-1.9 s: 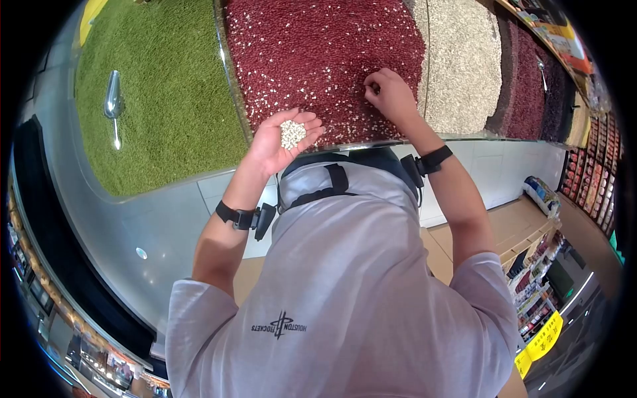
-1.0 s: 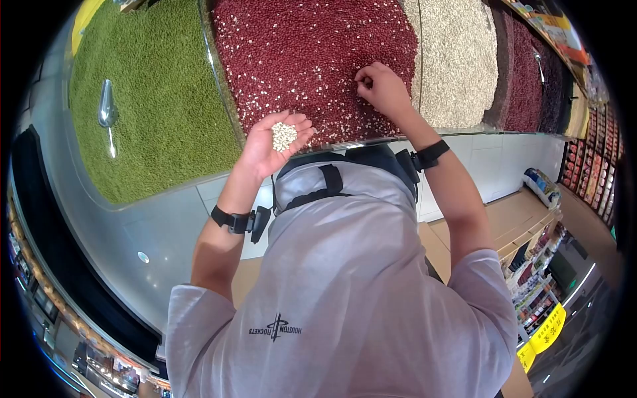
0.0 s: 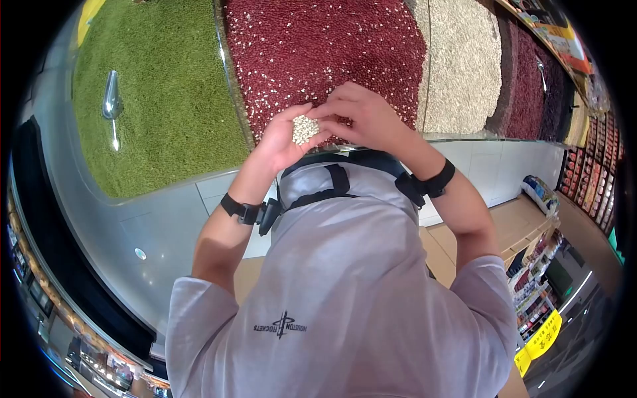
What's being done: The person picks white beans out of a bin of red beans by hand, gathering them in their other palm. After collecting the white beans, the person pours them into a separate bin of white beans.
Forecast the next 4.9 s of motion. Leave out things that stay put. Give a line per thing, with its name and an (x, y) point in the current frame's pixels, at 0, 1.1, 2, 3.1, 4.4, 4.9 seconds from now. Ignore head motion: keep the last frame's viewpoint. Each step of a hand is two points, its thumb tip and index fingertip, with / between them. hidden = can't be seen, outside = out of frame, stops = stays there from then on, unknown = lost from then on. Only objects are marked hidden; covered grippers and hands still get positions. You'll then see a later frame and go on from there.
handful of white beans: (304, 129) (284, 137) (304, 127) (293, 137) (302, 127) (306, 127)
left hand: (304, 101)/(324, 108) (287, 110)/(300, 116) (307, 100)/(326, 108) (296, 108)/(311, 117) (307, 99)/(323, 108) (307, 98)/(326, 106)
right hand: (329, 119)/(327, 111) (344, 87)/(342, 85) (371, 72)/(363, 72) (332, 82)/(336, 75) (360, 85)/(359, 82) (326, 114)/(319, 106)

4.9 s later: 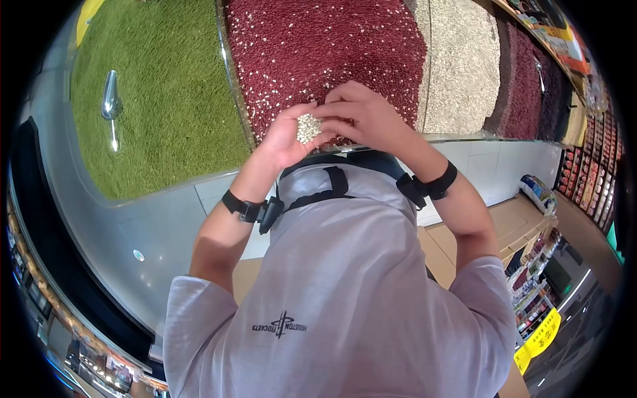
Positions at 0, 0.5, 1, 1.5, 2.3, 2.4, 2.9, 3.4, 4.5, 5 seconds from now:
handful of white beans: (309, 128) (293, 135) (293, 136) (307, 131) (312, 131) (313, 132) (302, 137) (302, 135) (304, 131) (296, 136)
left hand: (310, 99)/(329, 107) (297, 108)/(311, 115) (299, 109)/(311, 116) (314, 103)/(328, 112) (318, 105)/(333, 113) (316, 106)/(331, 108) (306, 109)/(321, 117) (307, 109)/(321, 117) (311, 104)/(320, 113) (300, 109)/(315, 118)
right hand: (330, 115)/(323, 107) (331, 88)/(327, 80) (342, 85)/(342, 79) (382, 74)/(372, 80) (350, 110)/(349, 102) (335, 128)/(331, 120) (346, 96)/(348, 90) (336, 98)/(339, 92) (345, 98)/(347, 91) (335, 98)/(336, 92)

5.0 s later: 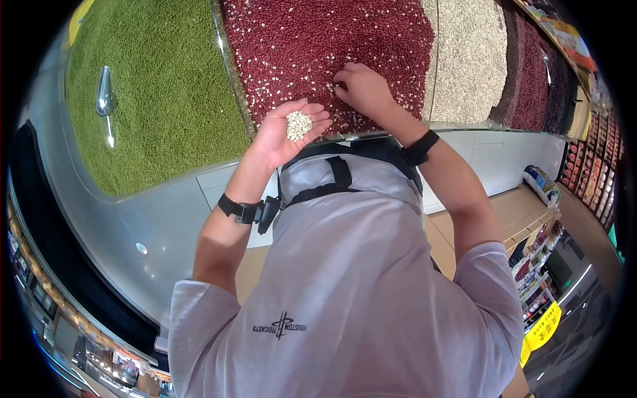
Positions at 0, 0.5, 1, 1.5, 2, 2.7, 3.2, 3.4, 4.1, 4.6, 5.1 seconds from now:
handful of white beans: (298, 125) (302, 123) (315, 120) (310, 121) (305, 123) (318, 116) (305, 122) (305, 123) (300, 125) (299, 128) (304, 124)
left hand: (302, 97)/(318, 106) (307, 95)/(319, 104) (319, 90)/(336, 98) unknown
right hand: (338, 85)/(339, 79) (355, 75)/(353, 69) (338, 107)/(330, 95) (354, 86)/(353, 79) (352, 84)/(353, 80) (361, 90)/(356, 82) (362, 102)/(361, 98) (366, 94)/(366, 90) (337, 90)/(337, 84) (335, 87)/(337, 83) (365, 69)/(355, 72)

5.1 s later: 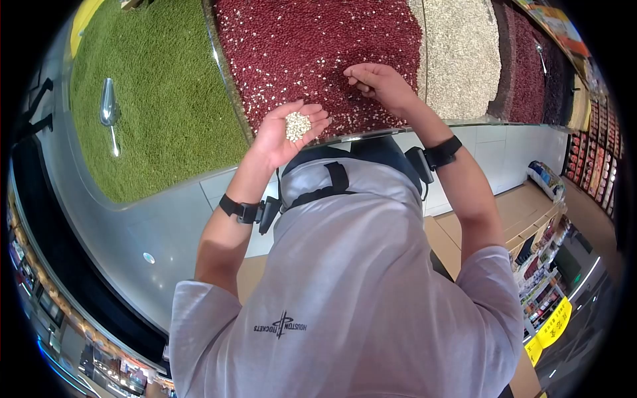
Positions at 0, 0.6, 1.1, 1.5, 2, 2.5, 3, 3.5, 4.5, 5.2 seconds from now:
left hand: (299, 98)/(317, 106) (299, 100)/(312, 108) (294, 101)/(313, 108) (298, 98)/(315, 103) (290, 99)/(305, 105) (287, 99)/(303, 105) (298, 94)/(316, 101) (298, 93)/(317, 99) (287, 95)/(309, 102) (292, 94)/(309, 101)
right hand: (353, 69)/(344, 73) (336, 86)/(336, 80) (335, 88)/(334, 83) (323, 110)/(315, 101) (325, 82)/(325, 77) (332, 77)/(332, 73) (351, 76)/(350, 73) (315, 115)/(306, 107) (334, 62)/(338, 58) (325, 66)/(329, 60)

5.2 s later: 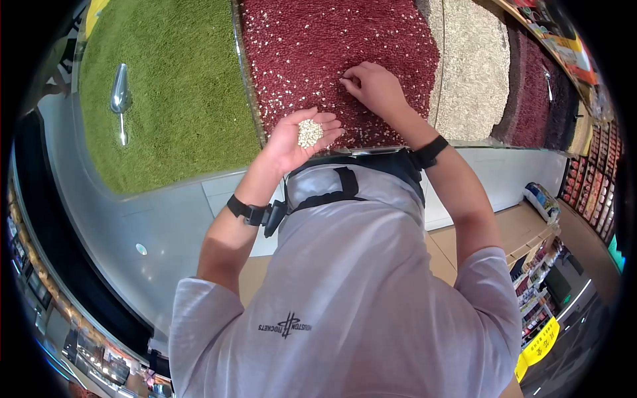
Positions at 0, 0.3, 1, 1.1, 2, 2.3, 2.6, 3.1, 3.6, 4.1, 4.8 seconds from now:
handful of white beans: (309, 133) (305, 136) (317, 133) (313, 134) (298, 140) (306, 135) (298, 138) (292, 142) (300, 139) (306, 137) (294, 149)
left hand: (314, 105)/(329, 113) (308, 109)/(324, 116) (319, 105)/(340, 114) (320, 107)/(335, 117) (301, 113)/(316, 120) (308, 107)/(327, 113) (300, 111)/(317, 118) (294, 116)/(311, 122) (305, 114)/(319, 122) (311, 113)/(323, 122) (296, 123)/(309, 130)
right hand: (347, 80)/(351, 75) (341, 82)/(345, 76) (336, 125)/(333, 118) (342, 105)/(340, 100) (339, 98)/(340, 93) (326, 123)/(322, 115) (328, 96)/(325, 90) (328, 97)/(327, 91) (365, 84)/(354, 74) (375, 91)/(370, 80) (315, 99)/(314, 91)

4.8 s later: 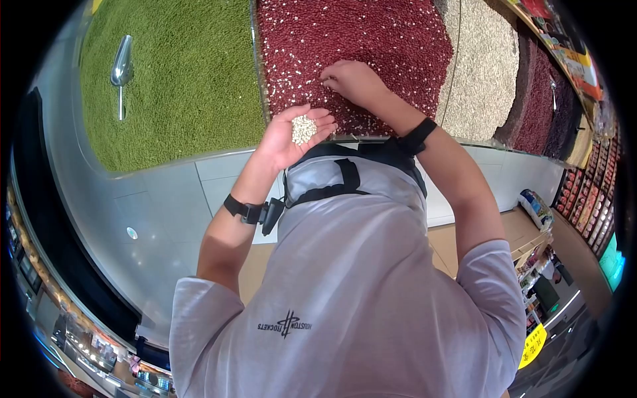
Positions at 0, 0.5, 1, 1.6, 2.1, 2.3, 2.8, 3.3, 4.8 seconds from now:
handful of white beans: (303, 129) (310, 125) (320, 121) (319, 121) (318, 120) (328, 117) (326, 117) (323, 119) (330, 119)
left hand: (307, 103)/(320, 111) (317, 99)/(325, 110) (328, 95)/(342, 106) (327, 95)/(338, 104) (327, 94)/(336, 104) (338, 92)/(351, 103) (336, 89)/(350, 101) (333, 93)/(345, 103) (340, 92)/(355, 103)
right hand: (327, 82)/(326, 73) (398, 64)/(386, 61) (421, 71)/(406, 68) (386, 74)/(389, 70) (397, 76)/(397, 71) (382, 96)/(379, 90) (383, 74)/(386, 69) (386, 72)/(389, 68) (382, 78)/(383, 71)

